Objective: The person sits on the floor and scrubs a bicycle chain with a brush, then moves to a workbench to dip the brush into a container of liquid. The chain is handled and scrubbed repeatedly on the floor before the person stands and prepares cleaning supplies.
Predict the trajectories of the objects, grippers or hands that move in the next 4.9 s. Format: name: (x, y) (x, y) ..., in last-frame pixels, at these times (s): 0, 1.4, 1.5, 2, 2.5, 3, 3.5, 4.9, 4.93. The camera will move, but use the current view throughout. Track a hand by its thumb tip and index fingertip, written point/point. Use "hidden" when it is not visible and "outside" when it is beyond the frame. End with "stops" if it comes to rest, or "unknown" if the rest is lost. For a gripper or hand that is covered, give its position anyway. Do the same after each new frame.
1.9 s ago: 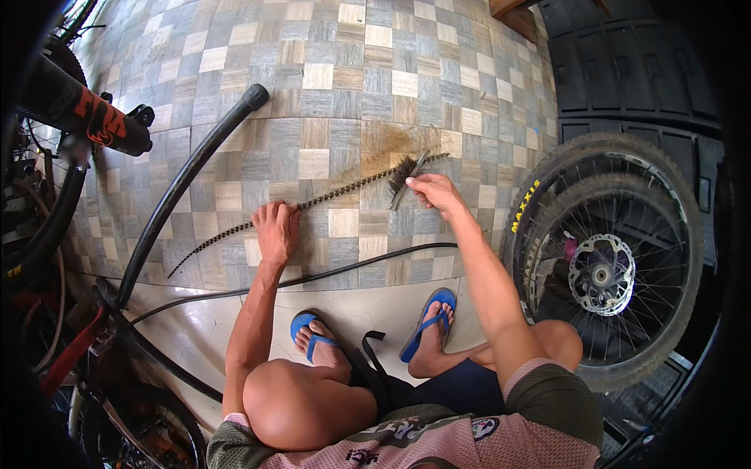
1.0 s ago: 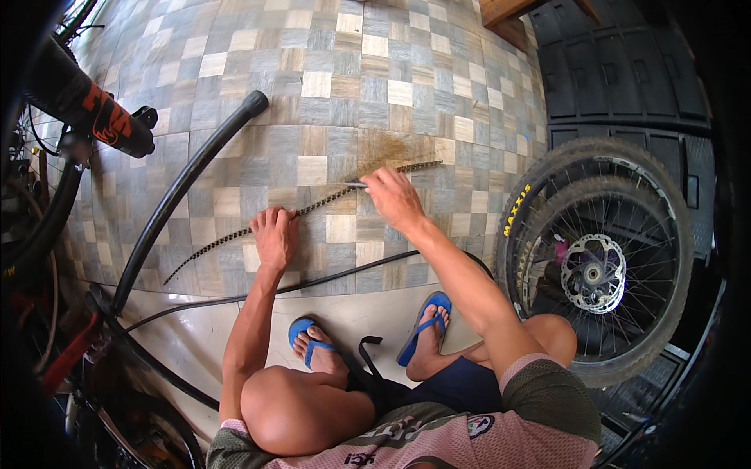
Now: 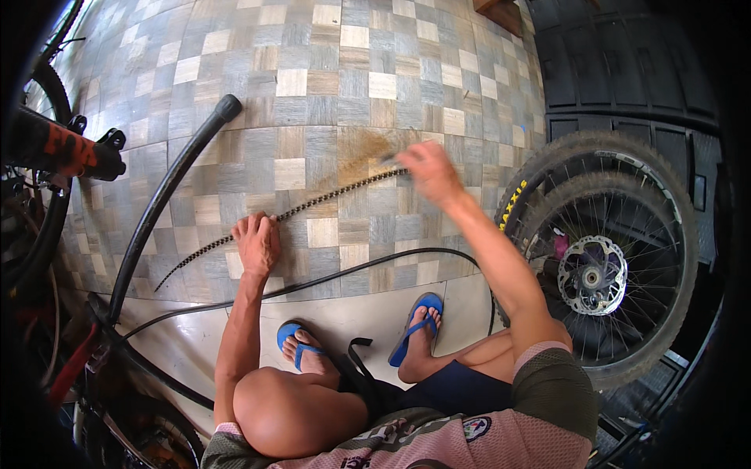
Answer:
bicycle chain: (293, 211) (295, 211) (293, 212) (297, 221) (298, 221) (301, 208) (311, 205) (329, 195) (329, 195)
white-handled scrub brush: (397, 158) (372, 264) (365, 259) stops
left hand: (274, 223)/(271, 219) (274, 228)/(273, 216) (274, 229)/(273, 216) (258, 238)/(264, 224) (259, 230)/(258, 223) (252, 225)/(248, 222) (259, 222)/(261, 214) (327, 269)/(330, 255) (327, 268)/(331, 255)
right hand: (426, 163)/(413, 161) (386, 249)/(383, 240) (382, 232)/(378, 221) (415, 190)/(411, 185) (391, 199)/(382, 196) (399, 205)/(393, 201) (391, 206)/(382, 198) (373, 247)/(369, 242) (373, 247)/(369, 242)

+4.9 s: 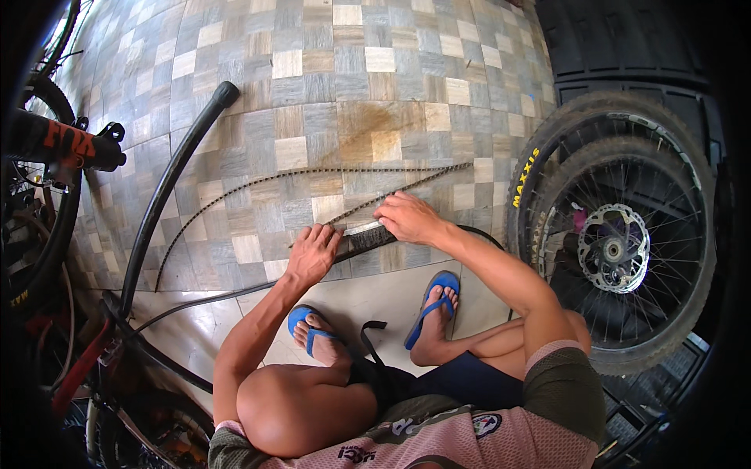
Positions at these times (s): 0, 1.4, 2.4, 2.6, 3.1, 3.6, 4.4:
bicycle chain: (334, 170) (328, 187) (331, 185) stops
white-handled scrub brush: (367, 232) (369, 171) (405, 153) (389, 167) (401, 157) (398, 155) (404, 155)
left hand: (336, 245)/(339, 231) (323, 195)/(321, 180) (325, 193)/(320, 188) stops
right hand: (382, 221)/(378, 217) (368, 182)/(365, 177) (417, 168)/(410, 164) (404, 181)/(398, 183) (426, 169)/(417, 163) (418, 165)/(411, 159) (428, 167)/(418, 156)

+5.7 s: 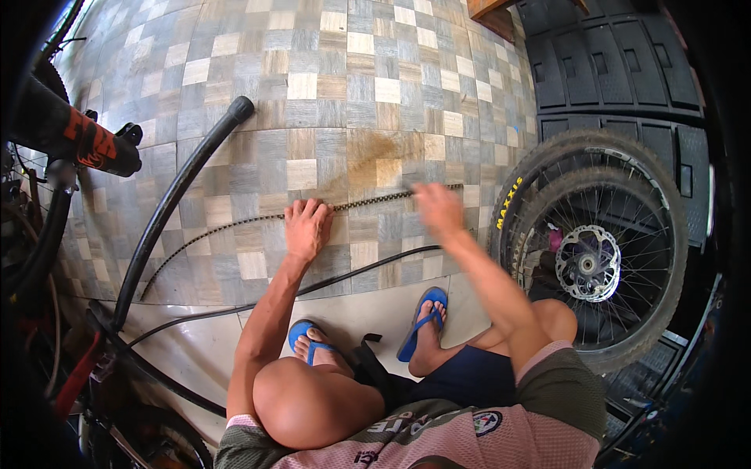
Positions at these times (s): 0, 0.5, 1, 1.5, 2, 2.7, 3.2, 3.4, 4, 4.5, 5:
bicycle chain: (336, 208) (339, 207) (339, 207) (338, 206) (317, 210) (311, 210) (314, 210) (317, 209) (318, 208) (354, 221) (537, 283)
white-handled scrub brush: (417, 190) (400, 183) (390, 199) (381, 196) (429, 170) (414, 183) (431, 181) (357, 204) (508, 223) (477, 261) (550, 368)
left hand: (331, 214)/(328, 210) (334, 214)/(331, 209) (333, 215)/(329, 210) (332, 213)/(329, 210) (306, 225)/(296, 197) (291, 225)/(287, 218) (289, 227)/(285, 220) (288, 228)/(284, 220) (296, 231)/(296, 199) (335, 236)/(331, 223) (529, 343)/(529, 307)
right hand: (418, 198)/(415, 189) (411, 198)/(409, 189) (403, 202)/(407, 197) (394, 203)/(393, 200) (434, 178)/(438, 166) (416, 186)/(420, 189) (436, 179)/(443, 187) (348, 213)/(357, 206) (528, 237)/(528, 220) (488, 276)/(489, 269) (553, 378)/(550, 363)

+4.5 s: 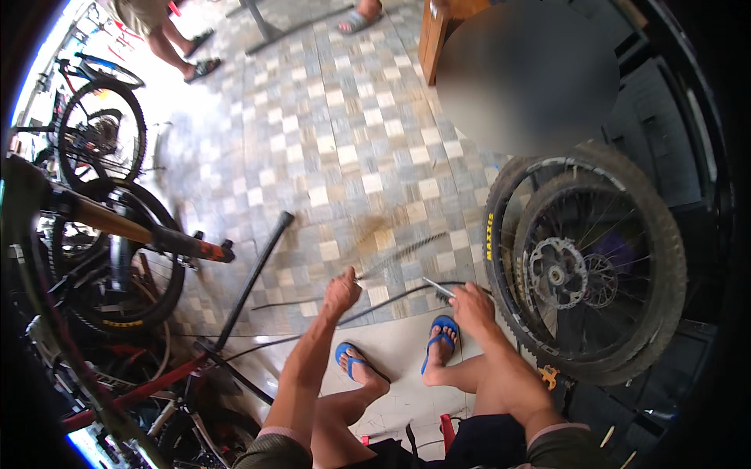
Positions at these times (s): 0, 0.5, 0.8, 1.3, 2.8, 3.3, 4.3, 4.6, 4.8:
bicycle chain: (366, 274) (372, 294) (424, 349) (578, 428) hidden hidden hidden hidden hidden
white-handled scrub brush: (441, 290) (477, 368) (572, 411) outside (624, 464) (624, 458) hidden hidden hidden
left hand: (353, 285)/(350, 277) (353, 318)/(343, 300) (408, 360)/(400, 345) (582, 434)/(594, 423) unknown
right hand: (452, 300)/(454, 295) (481, 377)/(485, 365) (568, 427)/(569, 415) outside unknown

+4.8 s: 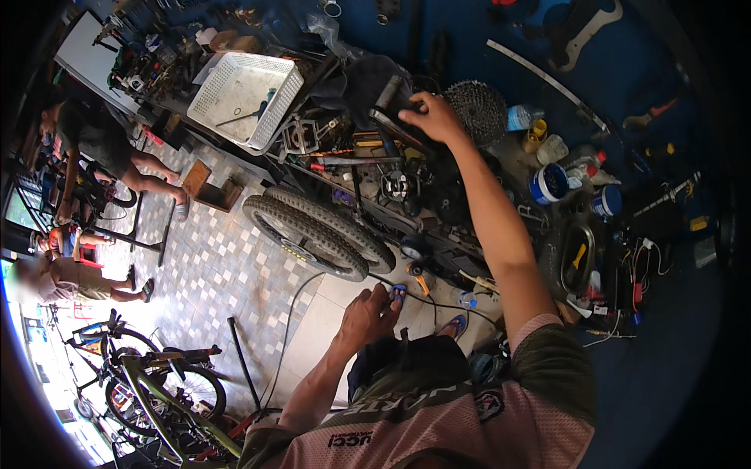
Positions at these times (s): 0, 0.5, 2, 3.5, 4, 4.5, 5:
bicycle chain: (387, 303) (482, 292) (448, 181) (484, 188) stops
white-handled scrub brush: hidden hidden (494, 192) hidden (624, 239) (627, 246) (627, 246)
left hand: (394, 306)/(383, 300) (469, 299)/(479, 283) (467, 157)/(476, 144) (488, 294)/(498, 275) (482, 298)/(491, 280) (496, 296)/(502, 284) (549, 265)/(546, 255)
right hand: (397, 118)/(412, 105) (449, 310)/(440, 251) (490, 217)/(493, 215) (622, 257)/(620, 255) (614, 242)/(613, 241) (595, 267)/(596, 263) (582, 263)/(582, 253)

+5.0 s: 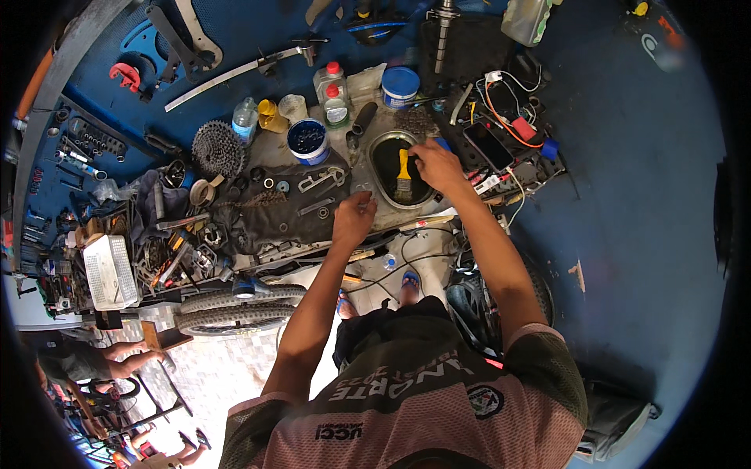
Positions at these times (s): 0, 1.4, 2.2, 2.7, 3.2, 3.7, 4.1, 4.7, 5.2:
yellow-handled paintbrush: (404, 172) (433, 186) (447, 187) (413, 176) stops
white paper sheet: (439, 215) (439, 215) (439, 215) (439, 215) (450, 205) (474, 190) (463, 203) (567, 119) (557, 126)
left hand: (374, 202)/(369, 194) (354, 233)/(351, 229) (364, 231)/(362, 227) (373, 233)/(371, 229) (387, 231)/(386, 228) (417, 231)/(409, 209) (459, 216)/(440, 174) (442, 219)/(425, 195) (375, 211)/(365, 209)
right hand: (419, 164)/(413, 155) (446, 197)/(451, 182) (459, 198)/(464, 184) (432, 183)/(440, 169) (464, 214)/(468, 209) (492, 187)/(492, 188) (472, 212)/(481, 200) (572, 127)/(579, 122) (423, 190)/(427, 176)

